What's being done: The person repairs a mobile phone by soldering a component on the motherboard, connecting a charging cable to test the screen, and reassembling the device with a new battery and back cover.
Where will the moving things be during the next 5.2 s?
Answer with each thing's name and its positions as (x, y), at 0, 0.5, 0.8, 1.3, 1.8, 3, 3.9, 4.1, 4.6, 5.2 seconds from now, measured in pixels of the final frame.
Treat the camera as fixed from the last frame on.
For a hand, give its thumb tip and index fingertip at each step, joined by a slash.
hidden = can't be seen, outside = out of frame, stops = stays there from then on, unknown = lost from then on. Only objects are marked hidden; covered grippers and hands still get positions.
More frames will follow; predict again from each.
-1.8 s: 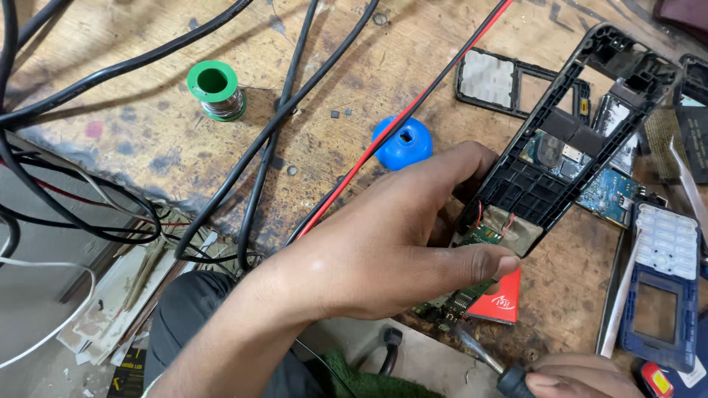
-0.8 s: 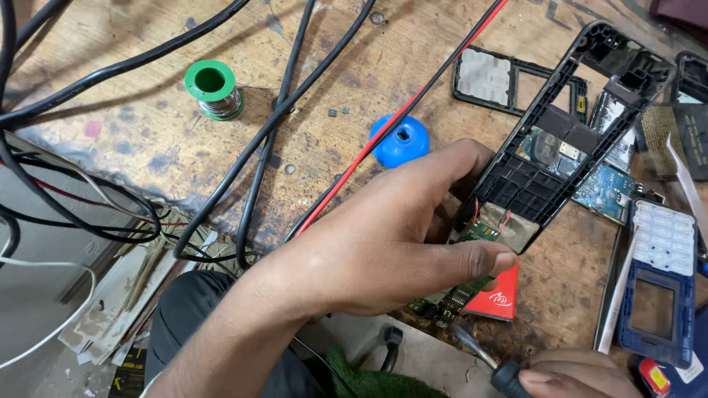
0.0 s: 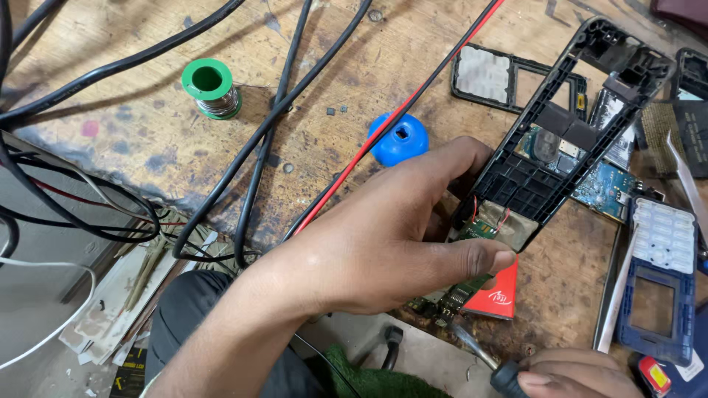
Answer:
black phone housing with wired-in motherboard and screen: (537, 174) (540, 173) (539, 174) (540, 175) (538, 174) (536, 173) (535, 174) (535, 175) (537, 173) (496, 221)
left hand: (518, 264)/(521, 196) (513, 263)/(515, 204) (510, 264)/(509, 209) (514, 267)/(515, 202) (515, 265)/(516, 199) (510, 267)/(507, 201) (501, 268)/(507, 199) (499, 267)/(507, 202) (500, 266)/(505, 201) (481, 294)/(492, 228)
right hand: (535, 394)/(527, 367) (542, 397)/(535, 368) (540, 395)/(532, 370) (535, 393)/(529, 373) (538, 381)/(536, 367) (520, 386)/(519, 370) (523, 388)/(527, 376) (532, 381)/(530, 371) (519, 385)/(519, 368) (539, 361)/(536, 341)

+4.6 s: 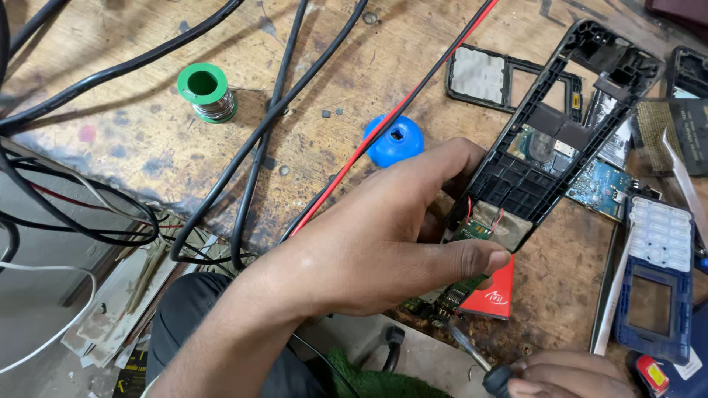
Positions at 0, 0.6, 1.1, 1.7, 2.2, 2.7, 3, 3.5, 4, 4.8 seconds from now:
black phone housing with wired-in motherboard and screen: (531, 175) (493, 222) (454, 262) (444, 232) (511, 210) (503, 270) (612, 362) outside outside outside
soldering iron: (498, 379) (510, 378) hidden outside outside outside outside outside outside hidden
left hand: (496, 266)/(501, 203) (479, 294)/(489, 229) (449, 337)/(459, 264) (425, 334)/(444, 245) (469, 296)/(487, 224) (485, 376)/(514, 263) outside/(596, 338) outside/(399, 316) (212, 391)/(260, 362) outside
right hand: (522, 389)/(523, 373) (541, 365)/(539, 344) unknown

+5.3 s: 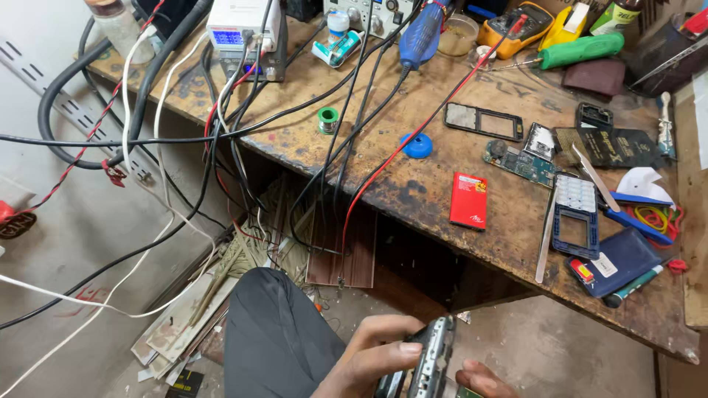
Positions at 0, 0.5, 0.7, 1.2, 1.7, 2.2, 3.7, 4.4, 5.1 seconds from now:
black phone housing with wired-in motherboard and screen: (426, 365) (467, 375) (450, 365) (427, 357) (427, 369) (429, 379) (414, 369) (385, 363) (203, 293)
white charging cable: (239, 166) (239, 166) (239, 166) (239, 166) (239, 166) (239, 166) (239, 166) (239, 166) (242, 188)
left hand: (413, 392)/(415, 349) outside/(442, 367) (422, 393)/(440, 353) (401, 367)/(416, 338) (399, 363)/(413, 323) (414, 382)/(422, 348) (402, 366)/(408, 340) (355, 355)/(369, 305) (228, 301)/(199, 274)
right hand: (483, 366)/(468, 359) (496, 361)/(478, 349) (480, 366)/(468, 351) (443, 367)/(448, 363) (463, 375)/(478, 349) (463, 394)/(456, 365) (439, 381)/(438, 359) (403, 371)/(411, 316) (252, 243)/(254, 244)

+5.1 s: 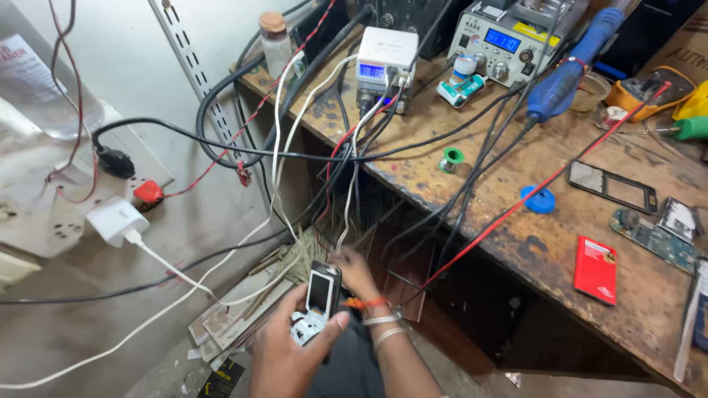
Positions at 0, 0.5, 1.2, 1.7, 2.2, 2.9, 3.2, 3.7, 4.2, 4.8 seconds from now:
black phone housing with wired-in motherboard and screen: (317, 304) (333, 318) (337, 324) (363, 342) (377, 343) (364, 333) (384, 325) outside outside outside
white charging cable: (350, 205) (383, 271) (351, 302) (373, 309) (388, 280) (377, 294) (376, 271) (446, 331) (425, 331) (421, 327)
left hand: (344, 320)/(312, 284) (330, 311)/(346, 303) (324, 310)/(343, 315) (348, 332)/(378, 328) (356, 333)/(390, 328) (366, 338)/(361, 317) (393, 358)/(378, 318) outside/(451, 380) outside outside/(442, 389)
right hand: (331, 255)/(331, 256) (455, 373)/(455, 379) outside/(401, 392) outside (450, 361)/(434, 347) (407, 386)/(404, 371) (410, 390)/(419, 362) outside outside outside

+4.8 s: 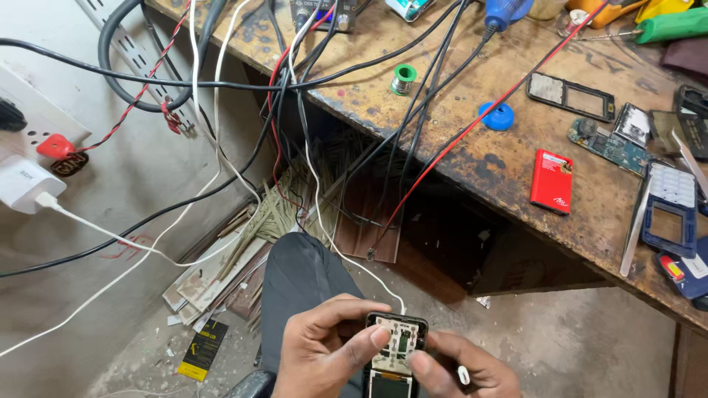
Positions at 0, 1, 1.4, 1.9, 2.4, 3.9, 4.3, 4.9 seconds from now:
black phone housing with wired-in motherboard and screen: (394, 356) (384, 356) (391, 371) (403, 367) (401, 367) hidden (390, 389) (404, 284)
white charging cable: (334, 245) (332, 248) (365, 242) (372, 246) (350, 265) (343, 257) (350, 262) (324, 254)
left hand: (383, 332)/(388, 313) (383, 356)/(392, 335) (394, 385)/(399, 358) (405, 384)/(411, 355) (400, 381)/(411, 352) (391, 377)/(421, 354) outside/(423, 357) (356, 294)/(330, 276)
right hand: (422, 355)/(422, 333) (426, 365)/(425, 341) outside/(447, 375) (445, 391)/(444, 369) (444, 390)/(449, 371) (449, 383)/(448, 376) (448, 393)/(443, 388) (405, 358)/(402, 348)

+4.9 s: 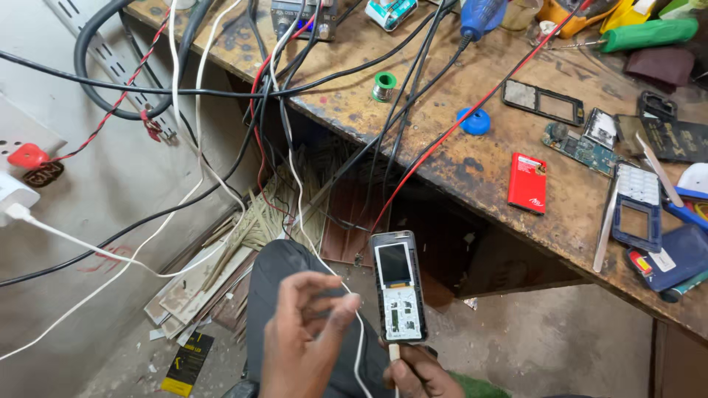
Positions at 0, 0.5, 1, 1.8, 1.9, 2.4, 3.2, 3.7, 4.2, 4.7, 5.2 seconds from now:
black phone housing with wired-in motherboard and screen: (398, 287) (360, 308) (360, 306) (349, 325) (349, 324) (355, 326) (358, 288) (377, 294) (376, 296) (383, 303) (394, 322)
red phone battery: (528, 184) (528, 184) (528, 184) (521, 163) (497, 191) (377, 333) hidden hidden hidden hidden hidden
white charging cable: (319, 259) (308, 230) (312, 234) (285, 249) (283, 250) (290, 248) (302, 200) (297, 200) (298, 201) (300, 205) (294, 210)
left hand: (351, 297)/(326, 280) (358, 313)/(337, 303) (377, 330)/(349, 312) (318, 331)/(354, 287) (318, 325)/(358, 285) (322, 320)/(366, 292) (362, 319)/(346, 273) (354, 318)/(362, 300) (355, 318)/(359, 298) (362, 328)/(368, 308) (378, 343)/(385, 317)
right hand: (400, 361)/(397, 351) (371, 370)/(383, 365) (361, 376)/(361, 356) (513, 164)/(536, 155) (504, 205)/(510, 195) (408, 336)/(432, 299) (368, 321)/(370, 297) (398, 311)/(390, 297) (398, 316)/(389, 305) (398, 322)/(394, 307) (394, 330)/(414, 287)

